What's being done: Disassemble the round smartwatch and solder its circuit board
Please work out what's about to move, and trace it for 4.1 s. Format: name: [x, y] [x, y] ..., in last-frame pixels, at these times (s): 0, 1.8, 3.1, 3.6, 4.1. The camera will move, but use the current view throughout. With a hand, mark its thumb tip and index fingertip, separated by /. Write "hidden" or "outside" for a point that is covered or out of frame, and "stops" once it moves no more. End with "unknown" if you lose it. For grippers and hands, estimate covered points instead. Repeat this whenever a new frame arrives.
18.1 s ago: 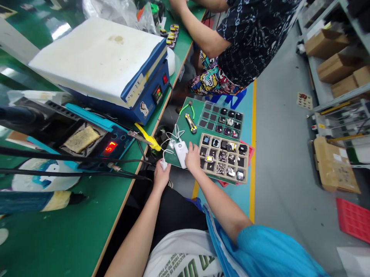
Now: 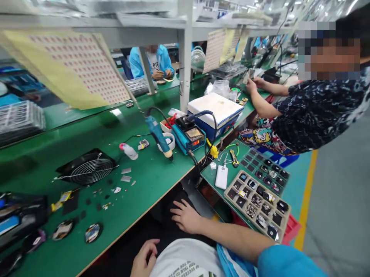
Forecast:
round smartwatch body with exposed circuit board: [92, 232] [92, 232] [111, 236] [110, 239] [110, 239]
left hand: [155, 256]/[154, 262] [67, 265]/[66, 255] [108, 248]/[103, 228] outside outside
right hand: [176, 226]/[172, 222] [137, 207]/[150, 208] [108, 236]/[116, 240] [120, 213]/[131, 214] [122, 210]/[139, 212]

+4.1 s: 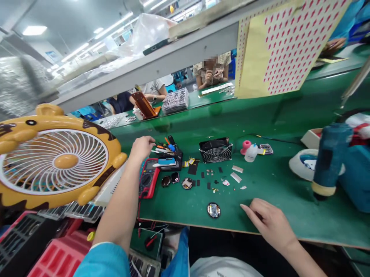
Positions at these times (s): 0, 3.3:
left hand: [154, 144]/[156, 143] [116, 197]/[90, 192]
right hand: [244, 206]/[258, 222] [237, 216]/[247, 222]

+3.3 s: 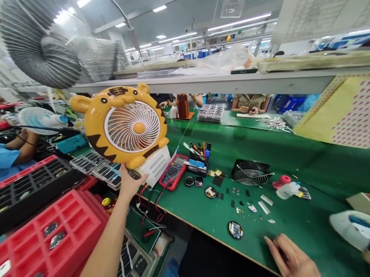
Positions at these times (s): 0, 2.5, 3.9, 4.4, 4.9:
orange tiger-shaped fan: [128, 126] [137, 120] [134, 124] stops
left hand: [147, 173]/[128, 159] [149, 169]/[133, 159] [177, 182]/[175, 172] [141, 191]/[135, 186] [153, 174]/[127, 158]
right hand: [268, 242]/[273, 254] [279, 238]/[282, 254] [278, 246]/[283, 260] unknown

